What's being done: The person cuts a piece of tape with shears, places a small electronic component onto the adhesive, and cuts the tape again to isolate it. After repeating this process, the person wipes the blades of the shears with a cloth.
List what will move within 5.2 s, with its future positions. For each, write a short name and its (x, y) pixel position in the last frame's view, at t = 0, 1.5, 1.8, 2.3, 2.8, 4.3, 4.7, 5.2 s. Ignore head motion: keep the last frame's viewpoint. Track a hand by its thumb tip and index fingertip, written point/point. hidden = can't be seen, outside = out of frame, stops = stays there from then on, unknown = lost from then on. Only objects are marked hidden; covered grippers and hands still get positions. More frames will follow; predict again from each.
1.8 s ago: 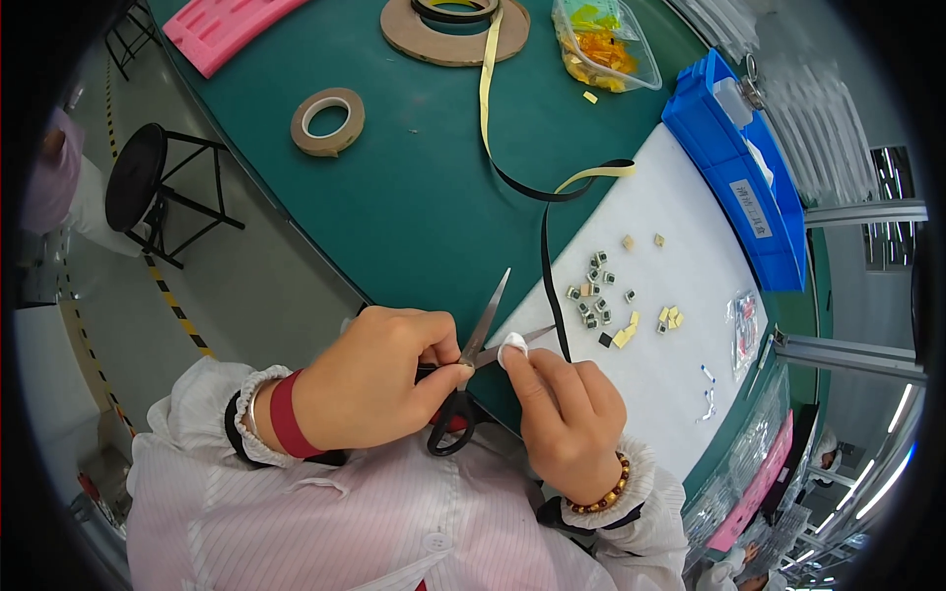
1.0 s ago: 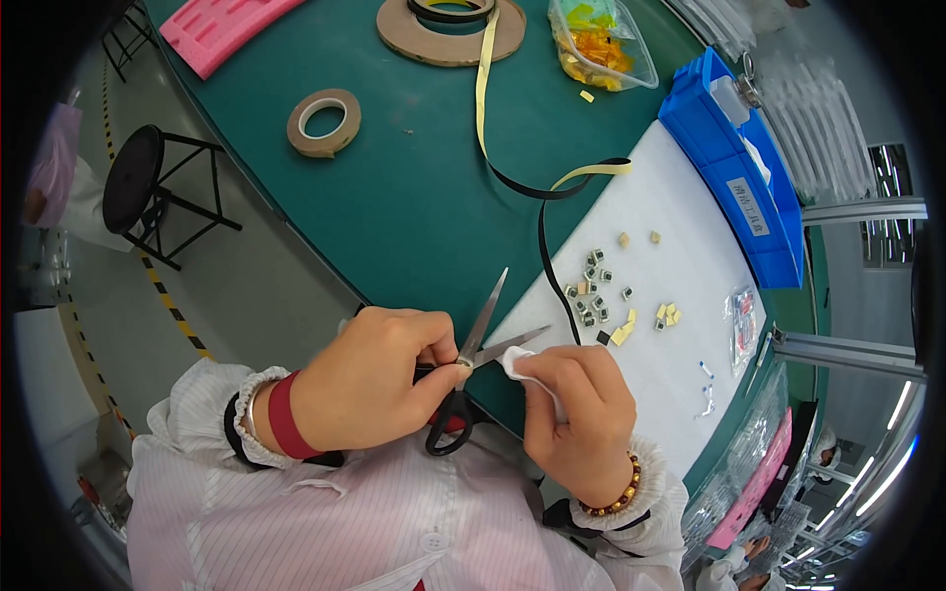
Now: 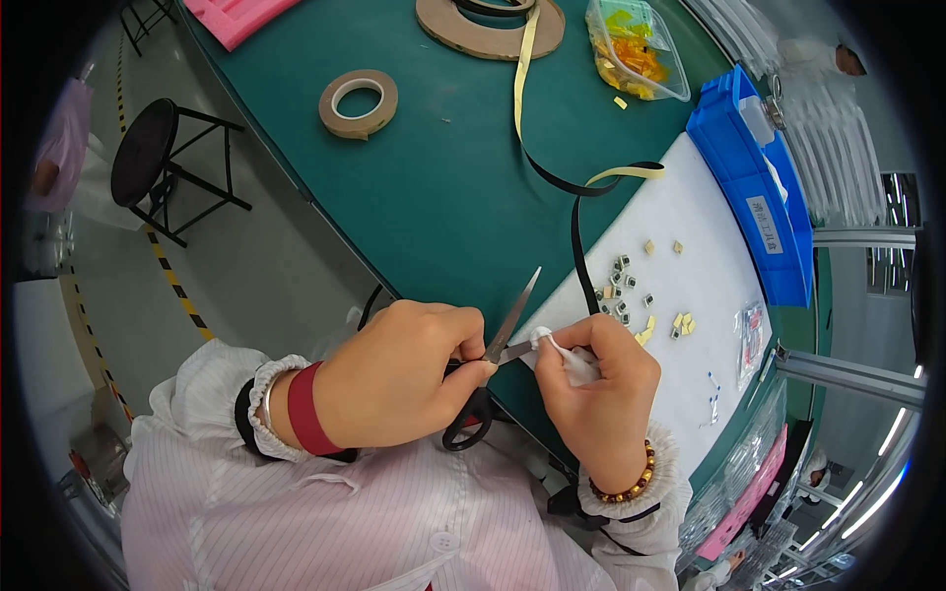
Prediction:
small white cloth: (559, 352) (575, 343) (578, 340) (585, 336) (594, 334) (599, 331) (600, 333) (575, 341)
right hand: (540, 350)/(556, 349) (564, 333)/(579, 336) (565, 334)/(579, 335) (569, 334)/(580, 329) (578, 330)/(592, 325) (585, 328)/(598, 321) (588, 326)/(599, 320) (568, 338)/(581, 333)

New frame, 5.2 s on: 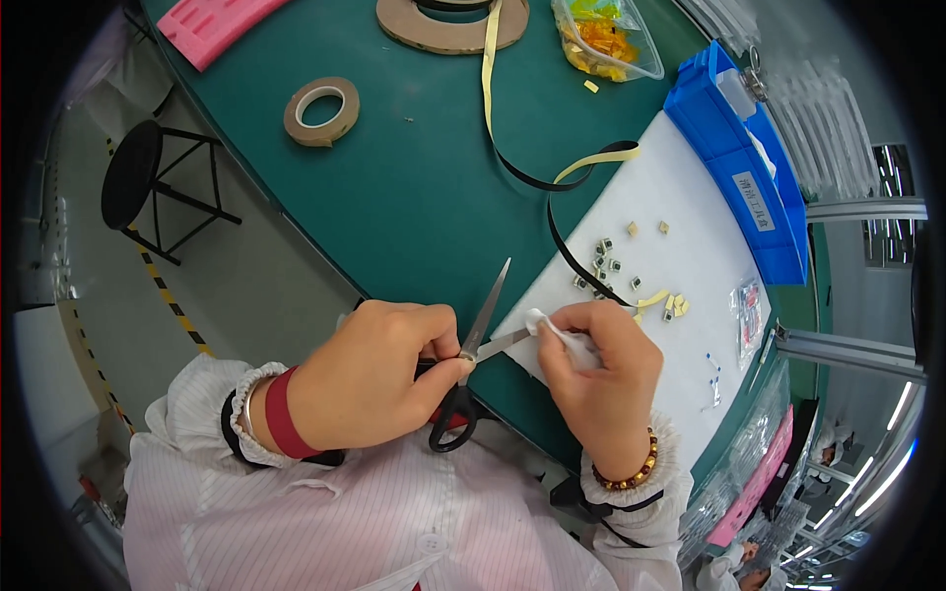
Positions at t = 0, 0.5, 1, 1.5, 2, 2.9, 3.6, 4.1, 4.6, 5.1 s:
small white cloth: (557, 334) (576, 324) (524, 343) (647, 330) (632, 343) (524, 403) (525, 401) (516, 391) (515, 386) (526, 392)
left hand: (459, 367)/(437, 368) (456, 369)/(434, 368) (454, 367)/(433, 366) (444, 373)/(437, 368) (431, 364)/(452, 354) (437, 386)/(470, 351) (442, 382)/(469, 349) (436, 384)/(477, 352) stops
right hand: (550, 331)/(562, 326) (567, 319)/(578, 313) (515, 344)/(529, 337) (620, 317)/(634, 314) (612, 336)/(624, 333) (514, 396)/(523, 393) (508, 392)/(518, 391) (508, 384)/(517, 384) (507, 380)/(515, 380) (513, 382)/(524, 382)

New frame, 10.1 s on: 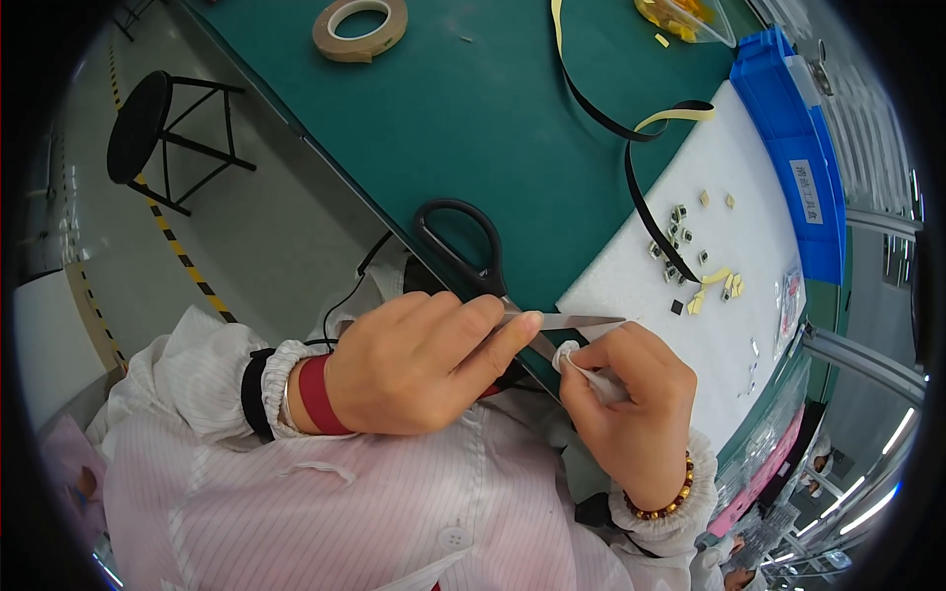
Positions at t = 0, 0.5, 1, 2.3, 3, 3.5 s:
small white cloth: (587, 374) (584, 364) (621, 386) (568, 365) (591, 374) (612, 393)
right hand: (571, 360)/(582, 359) (573, 357)/(585, 358) (605, 389)/(615, 384) (566, 356)/(571, 355) (583, 369)/(587, 363) (607, 391)/(613, 386)

